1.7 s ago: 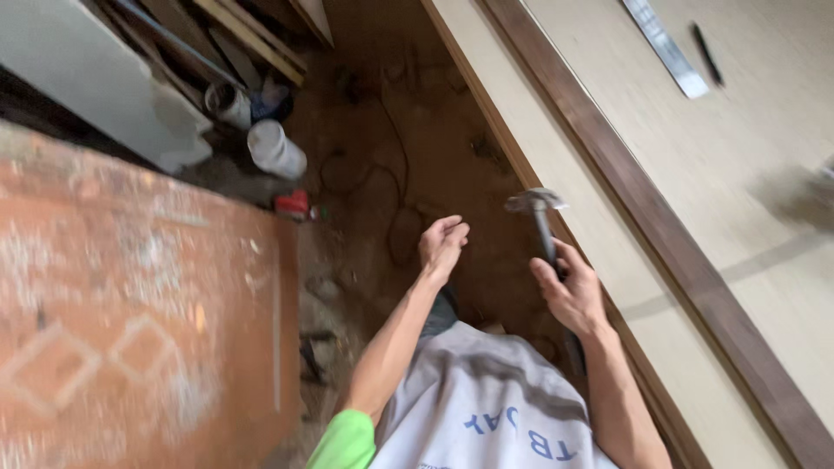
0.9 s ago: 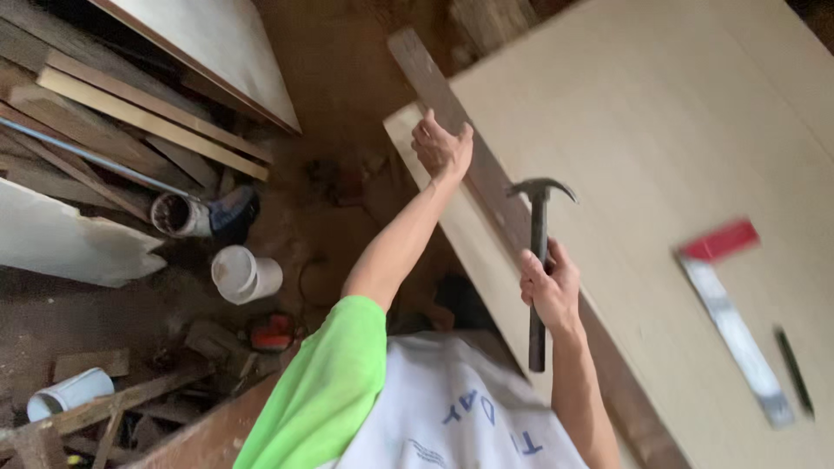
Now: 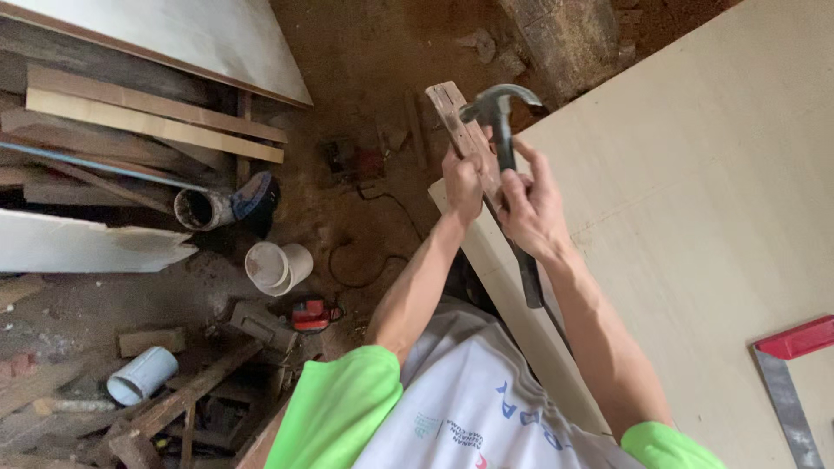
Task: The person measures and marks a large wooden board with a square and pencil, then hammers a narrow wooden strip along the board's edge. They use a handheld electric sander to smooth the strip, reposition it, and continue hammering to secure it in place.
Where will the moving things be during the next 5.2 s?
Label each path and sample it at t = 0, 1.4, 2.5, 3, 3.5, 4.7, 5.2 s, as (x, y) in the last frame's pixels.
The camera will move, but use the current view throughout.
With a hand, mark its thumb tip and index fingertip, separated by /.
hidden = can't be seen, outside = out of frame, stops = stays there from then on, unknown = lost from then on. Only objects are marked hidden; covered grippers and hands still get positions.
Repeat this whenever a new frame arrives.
claw hammer with black handle: (509, 176) (709, 330) stops
long dark wooden strip: (541, 287) (645, 390) (622, 362) (617, 350) (618, 364) (622, 368) (670, 425)
left hand: (480, 158)/(484, 140) (545, 220)/(488, 180) (551, 259)/(525, 215) (573, 347)/(601, 301) (589, 367)/(610, 321) (593, 368)/(609, 320) (523, 371)/(517, 322)
right hand: (509, 171)/(513, 139) (604, 374)/(648, 361) (602, 387)/(646, 392) (600, 388)/(643, 392) (602, 403)/(648, 410) (599, 396)/(650, 404) (597, 381)/(636, 382)

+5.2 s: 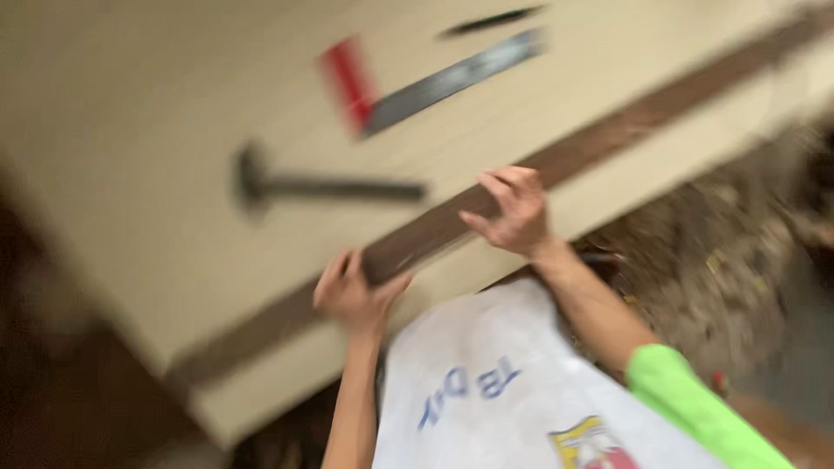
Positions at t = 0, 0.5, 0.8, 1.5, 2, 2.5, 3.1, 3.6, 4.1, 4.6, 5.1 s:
claw hammer with black handle: (319, 188) (319, 188) (319, 188) (319, 188) (319, 188) (392, 98) (381, 134) (384, 149) (383, 149) (414, 185) (412, 186)
long dark wooden strip: (528, 180) (511, 207) (524, 201) (545, 224) (549, 192) (420, 182) (409, 178) (411, 182) (410, 186) (437, 185) (435, 178)
left hand: (417, 270)/(366, 250) (485, 329)/(450, 310) (500, 349)/(463, 339) (519, 307)/(483, 291) (447, 192)/(429, 189) (293, 176)/(257, 191) (291, 174)/(253, 189) (290, 176)/(254, 189) (292, 175)/(256, 188) (287, 176)/(251, 188) (279, 177)/(244, 191)
right hand: (467, 210)/(490, 173) (494, 192)/(525, 176) (488, 224)/(536, 191) (525, 206)/(572, 170) (538, 131)/(545, 110) (407, 92)/(403, 80) (384, 134)/(373, 117) (384, 152)/(377, 128) (383, 164)/(381, 130) (401, 199)/(398, 171) (392, 198)/(389, 163)

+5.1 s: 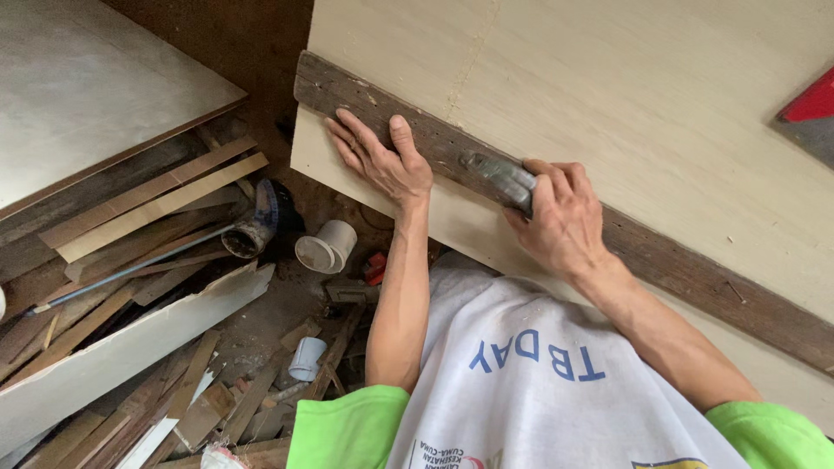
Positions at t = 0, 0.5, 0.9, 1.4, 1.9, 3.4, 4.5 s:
claw hammer with black handle: (541, 206) (567, 166) (567, 162) (583, 143) (434, 140) (350, 149) outside
long dark wooden strip: (580, 219) (557, 209) (551, 205) (550, 201) (536, 204) (555, 213) (708, 172)
left hand: (397, 122)/(341, 113) (397, 124)/(341, 112) (398, 122)/(343, 111) (399, 124)/(345, 109) (411, 110)/(357, 100) (426, 111)/(355, 96) outside
right hand: (513, 208)/(533, 172) (543, 148)/(542, 111) (538, 153)/(536, 119) (553, 137)/(554, 92) (436, 124)/(424, 81) (366, 112)/(338, 81) outside

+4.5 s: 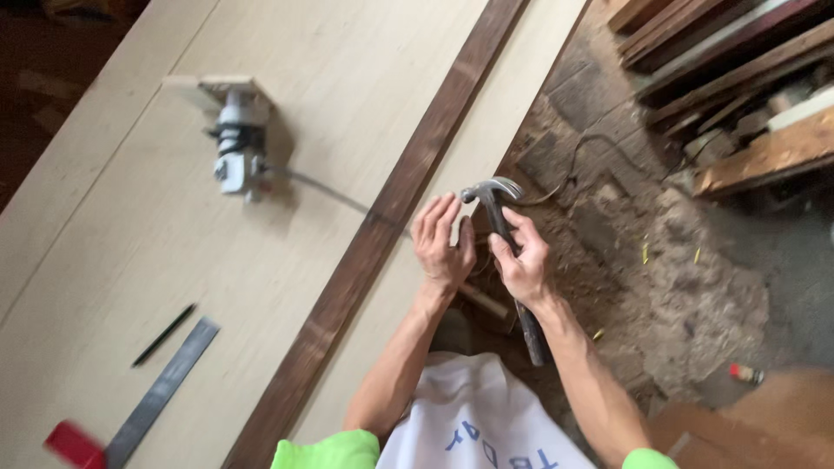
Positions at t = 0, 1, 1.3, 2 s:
claw hammer with black handle: (512, 254) outside outside outside
long dark wooden strip: (384, 221) (384, 221) (384, 221) outside
left hand: (463, 221)/(455, 201) outside outside outside
right hand: (493, 240)/(502, 212) outside outside outside

